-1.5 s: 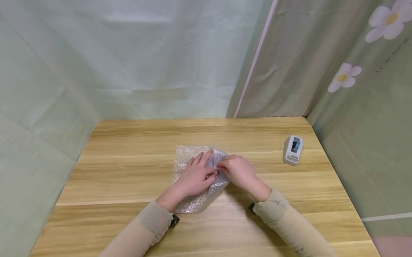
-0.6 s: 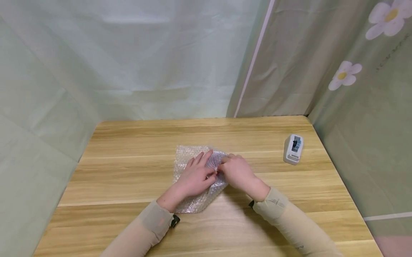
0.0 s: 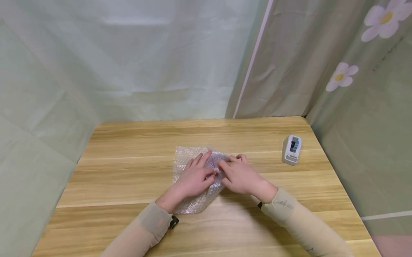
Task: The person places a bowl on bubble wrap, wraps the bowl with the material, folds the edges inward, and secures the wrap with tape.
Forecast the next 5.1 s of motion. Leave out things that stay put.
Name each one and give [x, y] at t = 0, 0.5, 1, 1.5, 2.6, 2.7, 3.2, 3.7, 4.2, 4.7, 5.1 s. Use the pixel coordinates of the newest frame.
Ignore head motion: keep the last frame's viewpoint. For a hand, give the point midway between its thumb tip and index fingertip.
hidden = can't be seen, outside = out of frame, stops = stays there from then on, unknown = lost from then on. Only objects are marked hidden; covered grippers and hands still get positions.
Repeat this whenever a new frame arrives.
clear bubble wrap sheet: [198, 179] [198, 179] [198, 180] [198, 182] [195, 180] [195, 180] [195, 180] [196, 179] [202, 185] [205, 187] [204, 188]
left hand: [209, 176] [208, 177] [206, 173] [201, 163] [172, 153] [172, 154] [172, 150] [181, 146] [200, 157] [211, 171] [210, 176]

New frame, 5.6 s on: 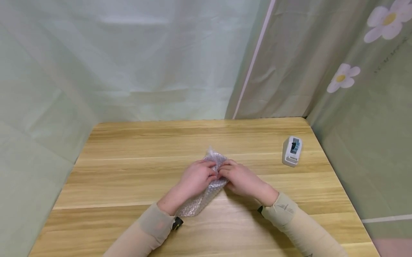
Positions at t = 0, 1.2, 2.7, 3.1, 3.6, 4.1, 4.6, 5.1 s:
clear bubble wrap sheet: [205, 190] [205, 189] [205, 186] [204, 185] [204, 184] [204, 184] [206, 181] [211, 175]
left hand: [211, 178] [208, 176] [200, 184] [177, 203] [169, 213] [177, 212] [184, 195] [196, 173]

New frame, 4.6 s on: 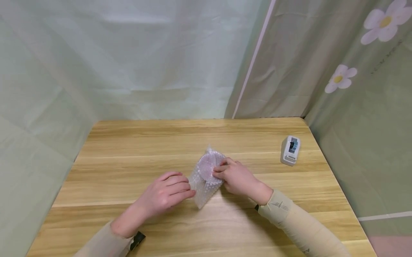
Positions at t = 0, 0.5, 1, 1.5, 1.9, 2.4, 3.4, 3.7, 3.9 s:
clear bubble wrap sheet: [206, 179] [210, 173] [211, 172] [212, 173] [212, 174] [213, 175] [212, 170] stops
left hand: [184, 192] [196, 170] [208, 155] [209, 160] [209, 162] [209, 162] [202, 151] [202, 155] [201, 157]
right hand: [211, 177] [211, 178] [216, 184] [213, 185] [213, 181] [214, 171] [210, 175] stops

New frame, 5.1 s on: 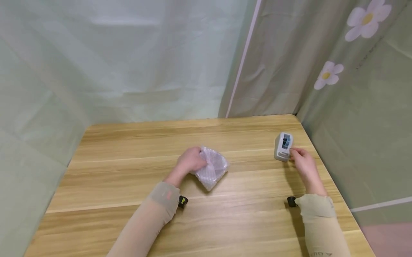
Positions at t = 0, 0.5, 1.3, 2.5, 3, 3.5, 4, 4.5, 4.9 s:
right hand: [285, 148] [279, 152] [278, 153] [284, 150] [285, 152] [277, 158] [276, 160] stops

